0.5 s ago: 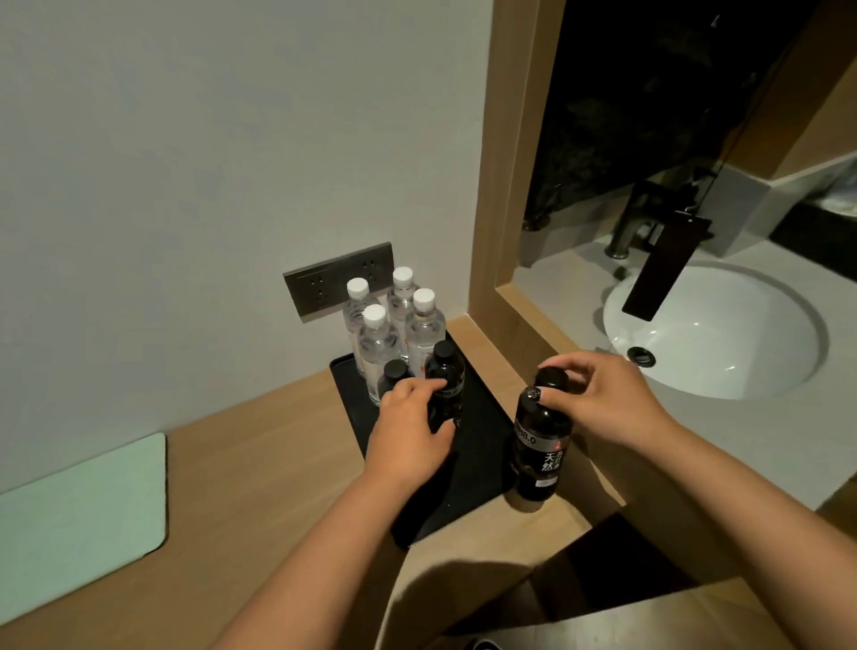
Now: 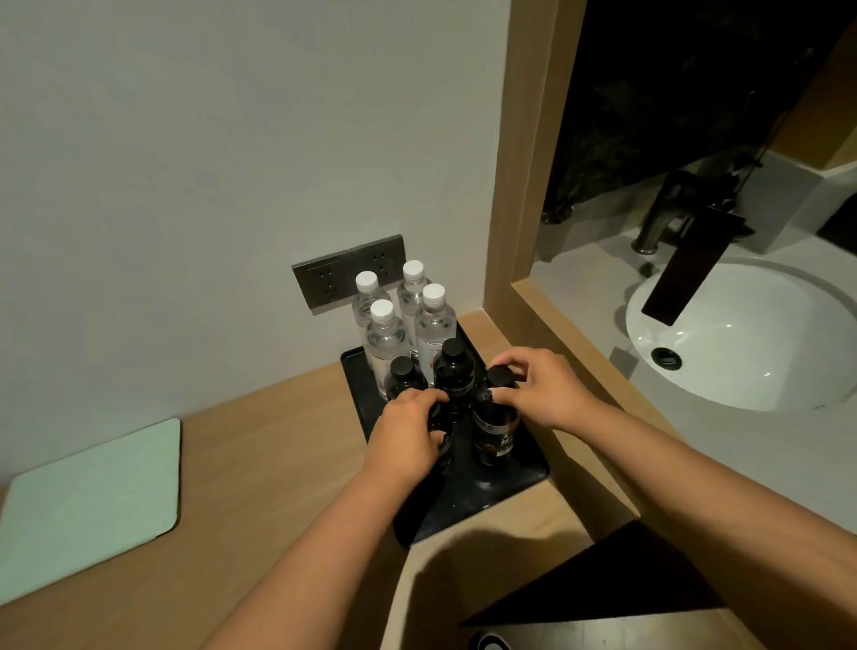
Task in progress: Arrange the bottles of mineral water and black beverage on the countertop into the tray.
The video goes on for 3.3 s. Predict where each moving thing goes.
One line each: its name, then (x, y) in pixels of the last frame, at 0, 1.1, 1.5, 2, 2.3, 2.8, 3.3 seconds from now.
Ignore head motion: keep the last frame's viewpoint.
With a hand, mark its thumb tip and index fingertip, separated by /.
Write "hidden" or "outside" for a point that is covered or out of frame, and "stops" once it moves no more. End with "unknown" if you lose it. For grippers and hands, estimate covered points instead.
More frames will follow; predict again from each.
black beverage bottle: (494, 418) (471, 422) stops
left hand: (443, 430)/(448, 390) (440, 430)/(427, 379) (413, 370)/(410, 351) (401, 381)/(411, 350) (407, 376)/(405, 343) (411, 375)/(410, 344) (388, 327)/(389, 297)
right hand: (487, 395)/(483, 374) (465, 406)/(460, 379) (471, 339)/(476, 319) (453, 361)/(445, 343) (454, 362)/(443, 343) (449, 367)/(438, 348) (433, 302)/(422, 284)

